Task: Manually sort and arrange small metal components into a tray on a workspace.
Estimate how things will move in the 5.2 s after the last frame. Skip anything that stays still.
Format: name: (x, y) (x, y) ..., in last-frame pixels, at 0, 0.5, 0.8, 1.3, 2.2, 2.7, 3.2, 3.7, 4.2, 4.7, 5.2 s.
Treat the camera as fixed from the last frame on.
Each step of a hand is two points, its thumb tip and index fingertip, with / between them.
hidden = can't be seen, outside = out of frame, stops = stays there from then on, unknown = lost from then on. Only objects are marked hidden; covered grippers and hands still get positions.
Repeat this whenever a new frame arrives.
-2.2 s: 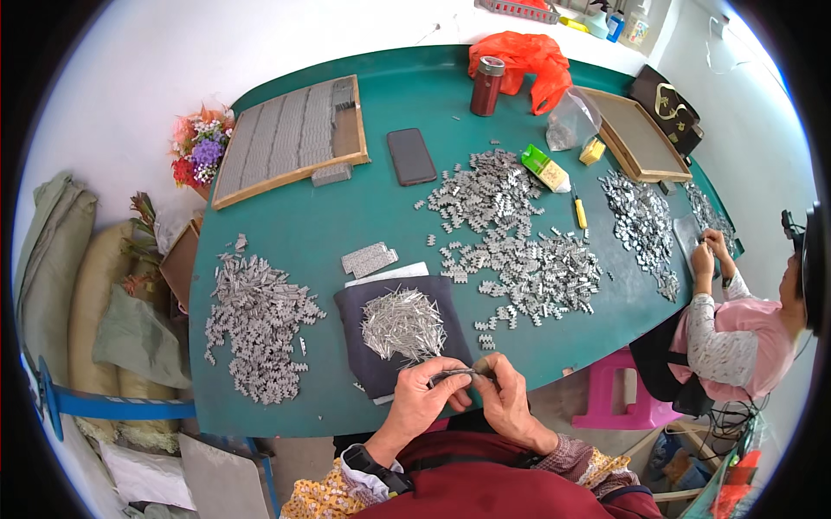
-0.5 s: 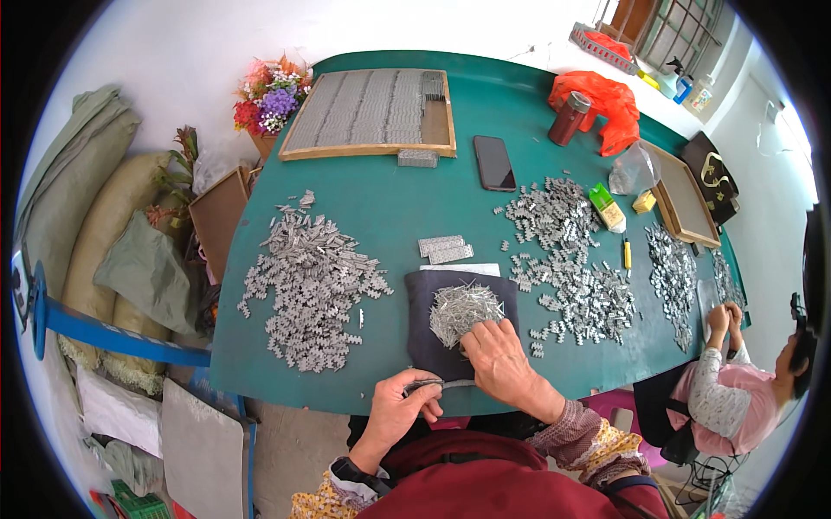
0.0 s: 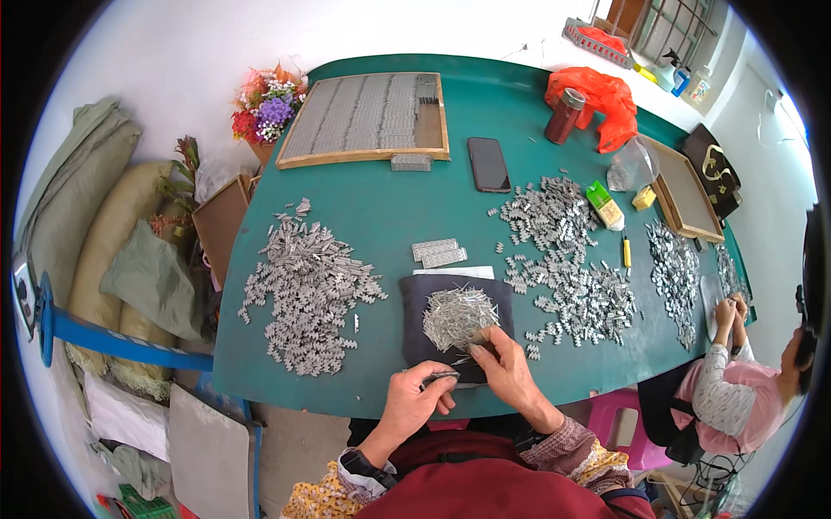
right hand: (474, 350)/(476, 343) (467, 360)/(466, 359) (465, 362)/(466, 359) (466, 365)/(468, 360) (468, 370)/(470, 364) (484, 381)/(471, 364) (467, 368)/(472, 361) (475, 361)/(481, 359) (460, 368)/(464, 363) (455, 371)/(458, 367) (458, 396)/(446, 374)

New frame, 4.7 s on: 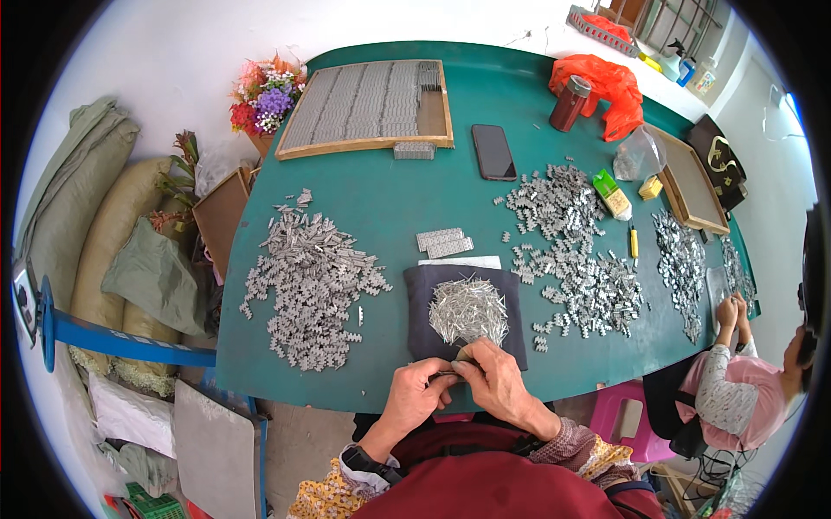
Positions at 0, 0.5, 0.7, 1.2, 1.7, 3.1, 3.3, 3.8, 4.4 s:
metal link watch band: (448, 374) (440, 375) (451, 392) (446, 389) (444, 387) (460, 381) stops
left hand: (452, 376)/(457, 373) (448, 378)/(453, 377) (460, 395)/(464, 395) (457, 394)/(459, 394) (455, 393)/(458, 390) (469, 387)/(465, 385) (469, 390)/(465, 386) (468, 387)/(468, 383) (467, 388)/(472, 375)
right hand: (461, 364)/(465, 360) (464, 390)/(453, 367) (470, 406)/(463, 384) (477, 366)/(474, 357) (483, 343)/(479, 336) (480, 377)/(473, 366) stops

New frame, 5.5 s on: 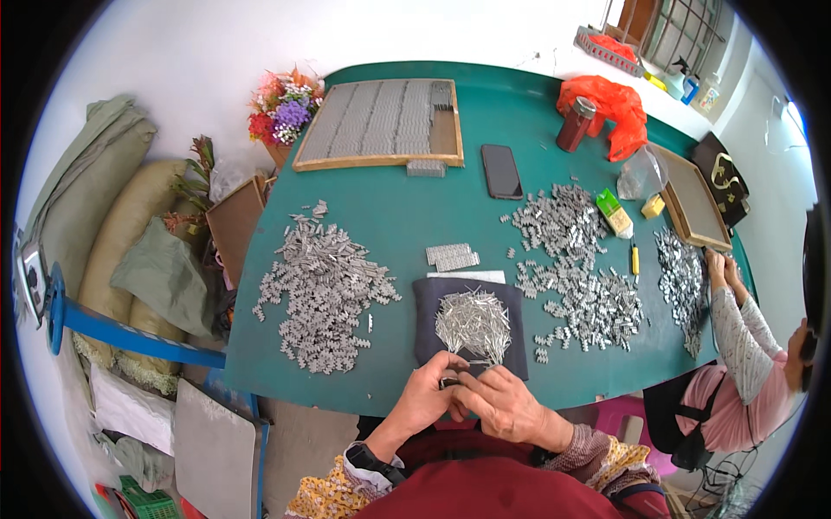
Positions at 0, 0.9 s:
metal link watch band: (453, 380) (462, 365)
left hand: (461, 386)/(466, 370) (467, 372)/(474, 353)
right hand: (479, 405)/(457, 387) (484, 378)/(478, 360)

